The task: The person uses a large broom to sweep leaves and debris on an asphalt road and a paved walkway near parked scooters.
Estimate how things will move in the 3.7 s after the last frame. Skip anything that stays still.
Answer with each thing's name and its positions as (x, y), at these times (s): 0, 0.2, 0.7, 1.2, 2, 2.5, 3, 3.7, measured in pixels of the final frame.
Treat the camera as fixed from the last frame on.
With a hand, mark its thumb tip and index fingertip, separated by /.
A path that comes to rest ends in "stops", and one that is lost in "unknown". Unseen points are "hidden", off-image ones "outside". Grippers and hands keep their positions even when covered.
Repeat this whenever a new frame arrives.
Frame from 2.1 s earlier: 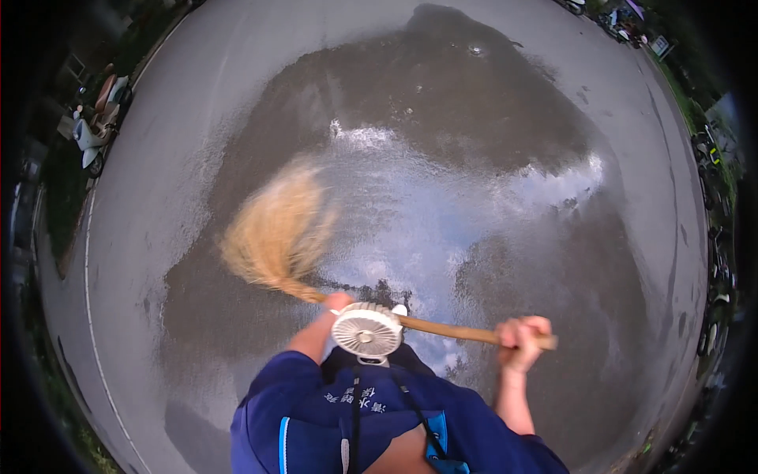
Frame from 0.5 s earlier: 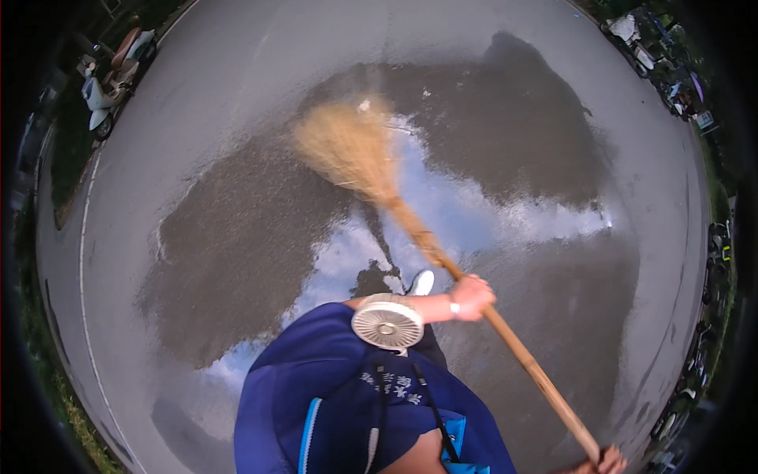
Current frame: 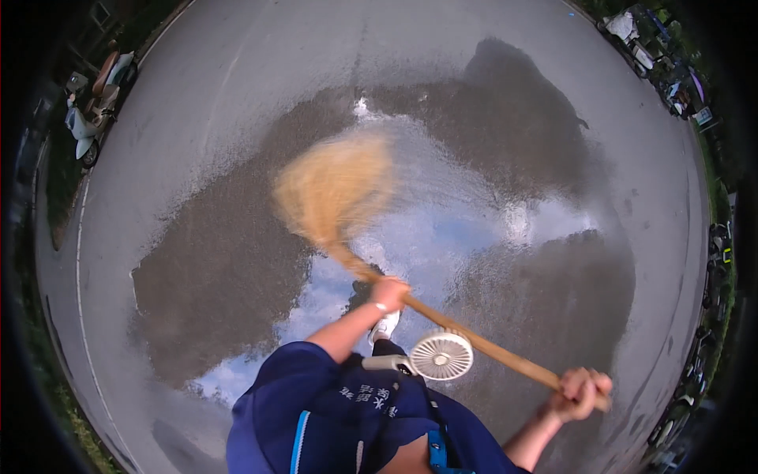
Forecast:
large bamboo broom: (367, 273) (324, 244) (461, 134) (212, 200) (201, 265) (126, 384) (189, 450) outside
left hand: (402, 300)/(403, 297) (360, 272)/(357, 269) (488, 189)/(493, 187) (254, 221)/(253, 220) (270, 280)/(274, 275) (163, 377)/(163, 375) outside (197, 471)/(196, 469)
right hand: (588, 383)/(588, 386) (552, 324)/(555, 326) (610, 301)/(609, 311) (321, 129)/(328, 131) unknown

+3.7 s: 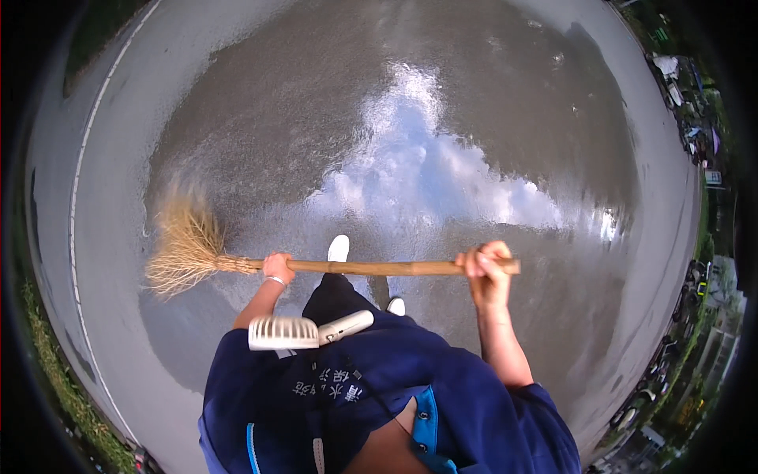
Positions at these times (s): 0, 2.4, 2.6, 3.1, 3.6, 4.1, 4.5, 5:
large bamboo broom: (296, 265) (123, 194) (80, 252) (117, 283) (129, 247) (336, 331) (425, 472) (483, 467)
left hand: (297, 267)/(296, 264) (178, 188)/(178, 185) (124, 240)/(122, 239) (132, 289)/(132, 288) (145, 238)/(145, 237) (340, 271)/(343, 269) (384, 454)/(384, 455) (450, 450)/(455, 445)
right hand: (493, 255)/(497, 257) (60, 224)/(60, 238) (46, 208)/(46, 207) (86, 248)/(88, 245) (103, 280)/(106, 272) (337, 441)/(342, 439) outside outside

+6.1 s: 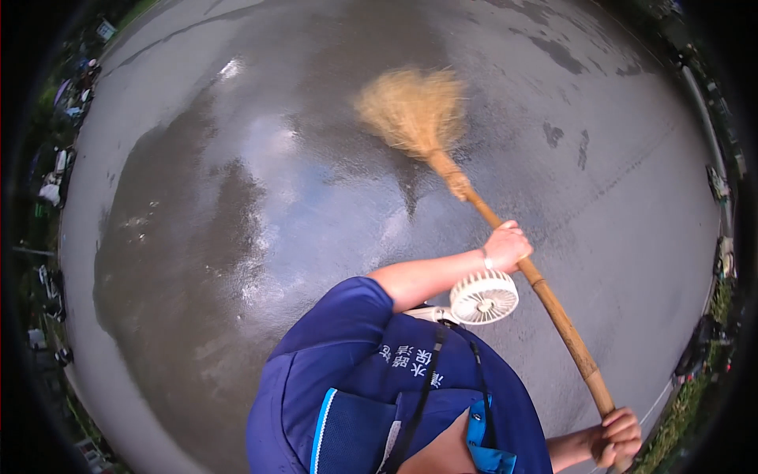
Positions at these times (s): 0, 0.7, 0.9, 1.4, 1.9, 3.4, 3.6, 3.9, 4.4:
large bamboo broom: (486, 211) (299, 139) (336, 69) outside outside outside outside outside outside
left hand: (515, 263)/(513, 258) (300, 175)/(296, 175) (365, 116)/(360, 117) (463, 41)/(458, 38) (475, 5)/(476, 6) outside outside outside outside
right hand: (616, 439)/(618, 439) (357, 76)/(357, 75) (447, 30)/(451, 32) outside outside outside outside outside outside

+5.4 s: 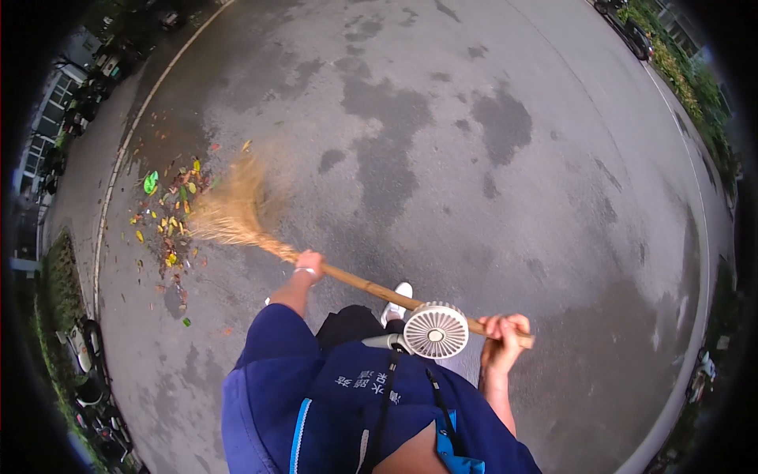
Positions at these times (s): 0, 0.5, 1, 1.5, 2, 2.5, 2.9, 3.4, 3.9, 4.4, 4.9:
large bamboo broom: (324, 268) (364, 137) (175, 165) (150, 181) (158, 194) (89, 183) (109, 219) (78, 236) (102, 233) (104, 275) (87, 292)
pile of fallen leaves: (178, 213) (142, 194) (114, 174) (146, 204) (146, 204) (124, 206) (169, 222) (169, 222) (169, 222) (169, 222) (64, 268)
left hand: (324, 271)/(320, 268) (420, 182)/(422, 174) (217, 179)/(218, 179) (197, 180)/(194, 183) (211, 214)/(211, 218) (114, 153)/(113, 162) (147, 232)/(147, 237) (109, 222)/(108, 224) (106, 245)/(107, 241) (130, 301)/(131, 296) (109, 302)/(110, 300)
right hand: (507, 319)/(511, 322) (637, 393)/(627, 406) (242, 88)/(246, 92) (202, 11)/(206, 8) (113, 124)/(114, 122) (80, 69)/(82, 70) (85, 150)/(87, 149) (51, 201)/(53, 195) (52, 305)/(55, 308) (57, 341)/(58, 344) (86, 359)/(87, 361)

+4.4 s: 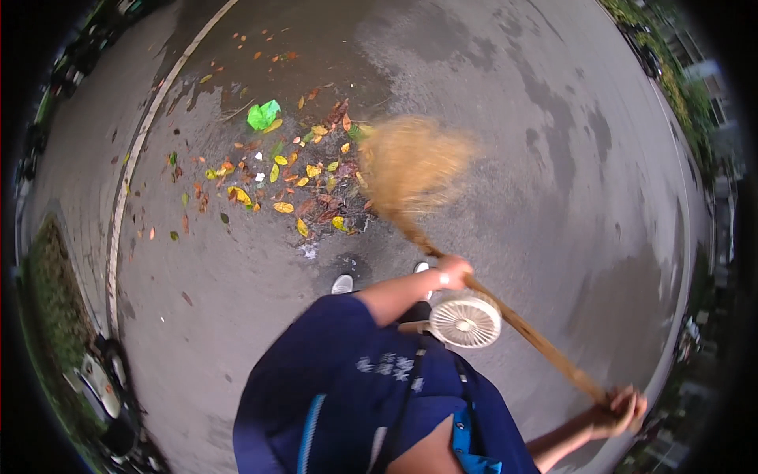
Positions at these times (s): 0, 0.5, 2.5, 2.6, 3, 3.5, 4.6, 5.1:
large bamboo broom: (434, 252) (287, 323) (210, 410) (173, 388) (101, 351) (159, 338) (179, 205) (107, 204)
pile of fallen leaves: (296, 180) (147, 285) (115, 291) (115, 291) (78, 311) (103, 266) stops
left hand: (466, 286)/(466, 277) (328, 323)/(330, 317) (255, 425)/(255, 424) (216, 399)/(214, 396) (130, 344)/(130, 342) (214, 370)/(214, 368) (218, 254)/(219, 248) (135, 220)/(134, 220)
right hand: (636, 395)/(629, 405) (507, 438)/(511, 438) outside outside (138, 416)/(143, 417) outside unknown

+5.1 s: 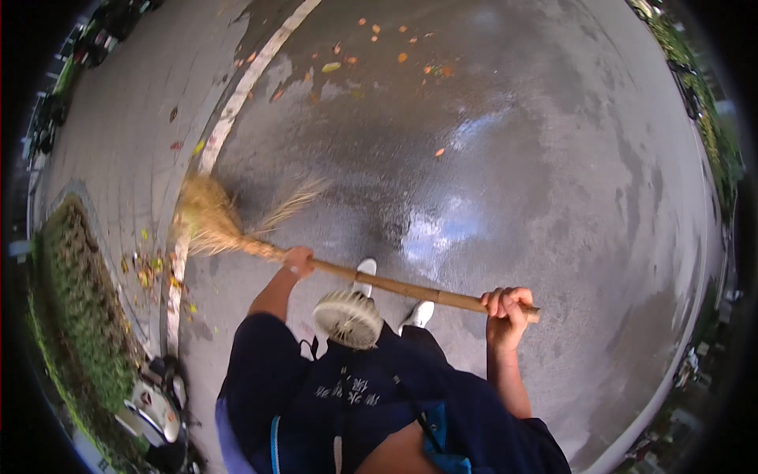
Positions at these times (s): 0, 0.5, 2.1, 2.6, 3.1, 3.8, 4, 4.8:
large bamboo broom: (317, 264) (550, 230) (432, 48) (566, 78) (499, 10) (404, 7) (451, 8) (177, 82)
left hand: (320, 267)/(316, 265) (552, 287)/(560, 281) (427, 110)/(423, 106) (584, 122)/(587, 114) (528, 50)/(525, 45) (450, 34)/(444, 28) (500, 39)/(495, 35) (223, 98)/(221, 97)

